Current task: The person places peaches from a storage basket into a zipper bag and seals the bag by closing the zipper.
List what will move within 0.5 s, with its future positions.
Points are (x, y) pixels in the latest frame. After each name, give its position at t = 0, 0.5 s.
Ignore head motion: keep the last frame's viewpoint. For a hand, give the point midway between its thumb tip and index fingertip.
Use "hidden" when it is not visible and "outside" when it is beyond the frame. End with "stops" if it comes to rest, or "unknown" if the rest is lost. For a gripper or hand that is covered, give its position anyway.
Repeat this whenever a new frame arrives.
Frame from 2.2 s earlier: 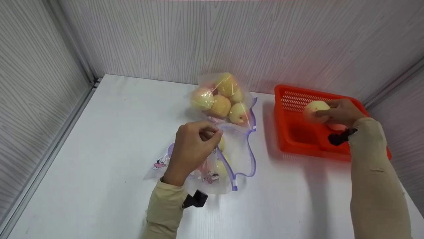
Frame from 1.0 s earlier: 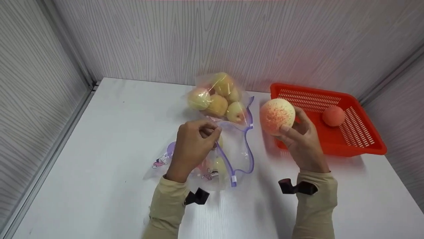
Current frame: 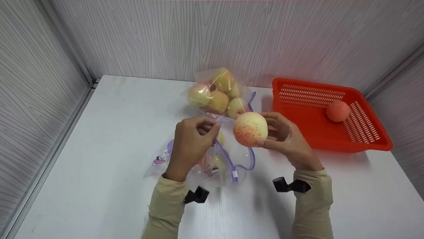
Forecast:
yellow peach with red speckles: (250, 129) (230, 159)

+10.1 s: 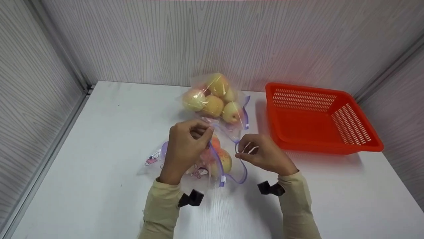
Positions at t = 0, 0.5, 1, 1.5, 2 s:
cartoon-printed zipper bag with peaches: (199, 158) (200, 158) (198, 156) (205, 149) (214, 149)
left hand: (210, 126) (210, 126) (206, 123) (200, 110) (192, 95)
right hand: (234, 153) (236, 162) (237, 158) (238, 138) (248, 110)

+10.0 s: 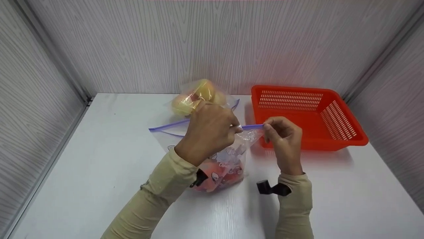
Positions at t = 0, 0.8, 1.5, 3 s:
left hand: (236, 124) (215, 125) (191, 127) (162, 130)
right hand: (261, 122) (265, 120) (268, 120) (269, 118)

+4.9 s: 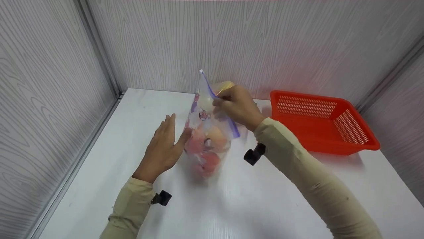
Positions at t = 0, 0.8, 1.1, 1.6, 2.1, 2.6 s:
cartoon-printed zipper bag with peaches: (209, 131) (230, 140) (230, 143) (227, 144) (226, 146) (229, 150)
left hand: (181, 119) (218, 122) (226, 123) (223, 123) (223, 121) (230, 131)
right hand: (213, 101) (251, 132) (253, 138) (250, 143) (250, 146) (259, 147)

